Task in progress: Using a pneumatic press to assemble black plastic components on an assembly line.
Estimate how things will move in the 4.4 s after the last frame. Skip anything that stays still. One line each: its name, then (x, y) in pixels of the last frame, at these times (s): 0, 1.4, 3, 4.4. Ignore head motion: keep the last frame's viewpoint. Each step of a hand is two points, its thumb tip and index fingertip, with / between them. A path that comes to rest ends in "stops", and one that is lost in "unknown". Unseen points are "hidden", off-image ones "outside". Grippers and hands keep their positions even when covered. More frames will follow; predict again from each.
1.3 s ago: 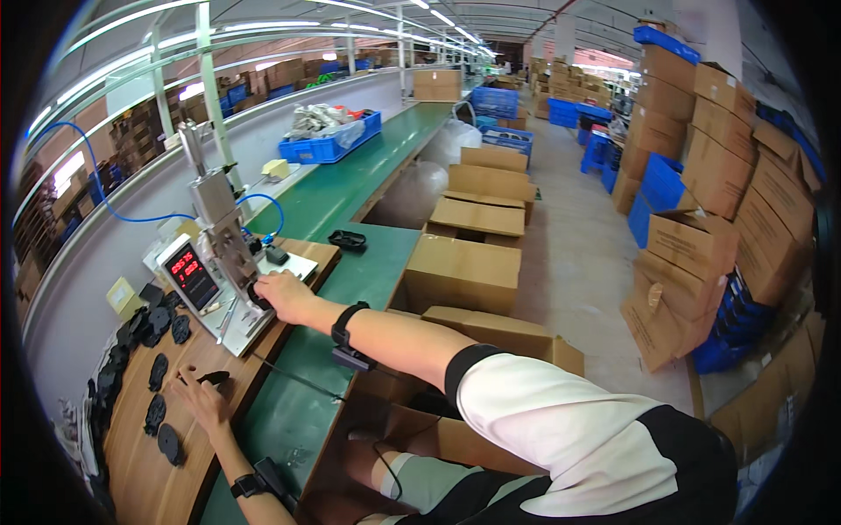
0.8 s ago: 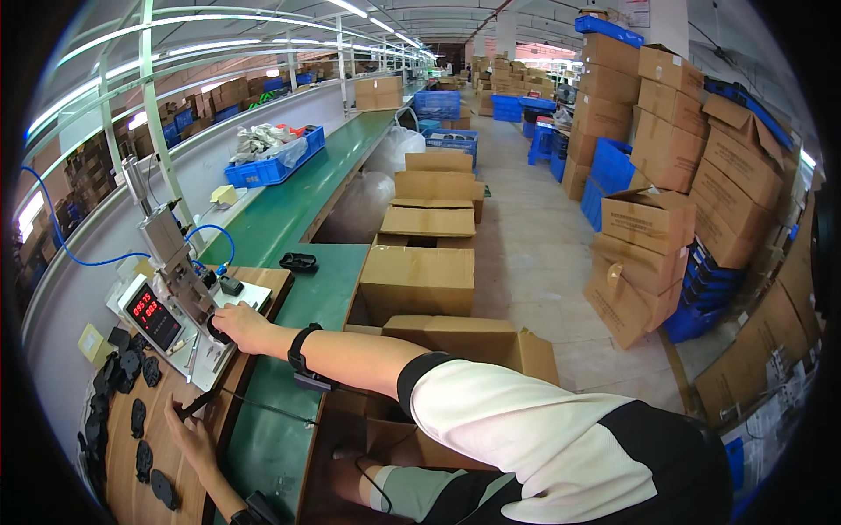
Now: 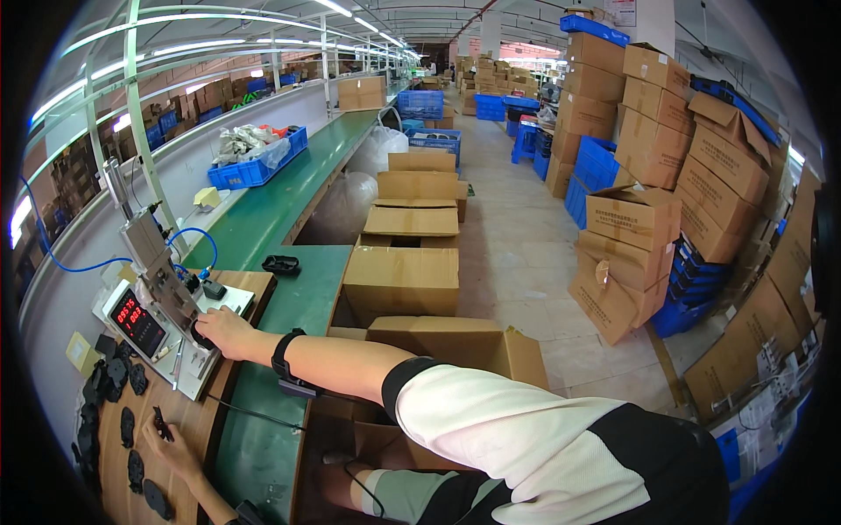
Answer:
black oval plastic plate: (202, 333) (205, 326) hidden (112, 344)
left hand: (166, 428)/(155, 414) (171, 427)/(159, 411) (196, 450)/(184, 443) (229, 465)/(199, 465)
right hand: (222, 350)/(203, 334) (222, 337)/(206, 327) (158, 457)/(155, 459) (116, 363)/(121, 335)

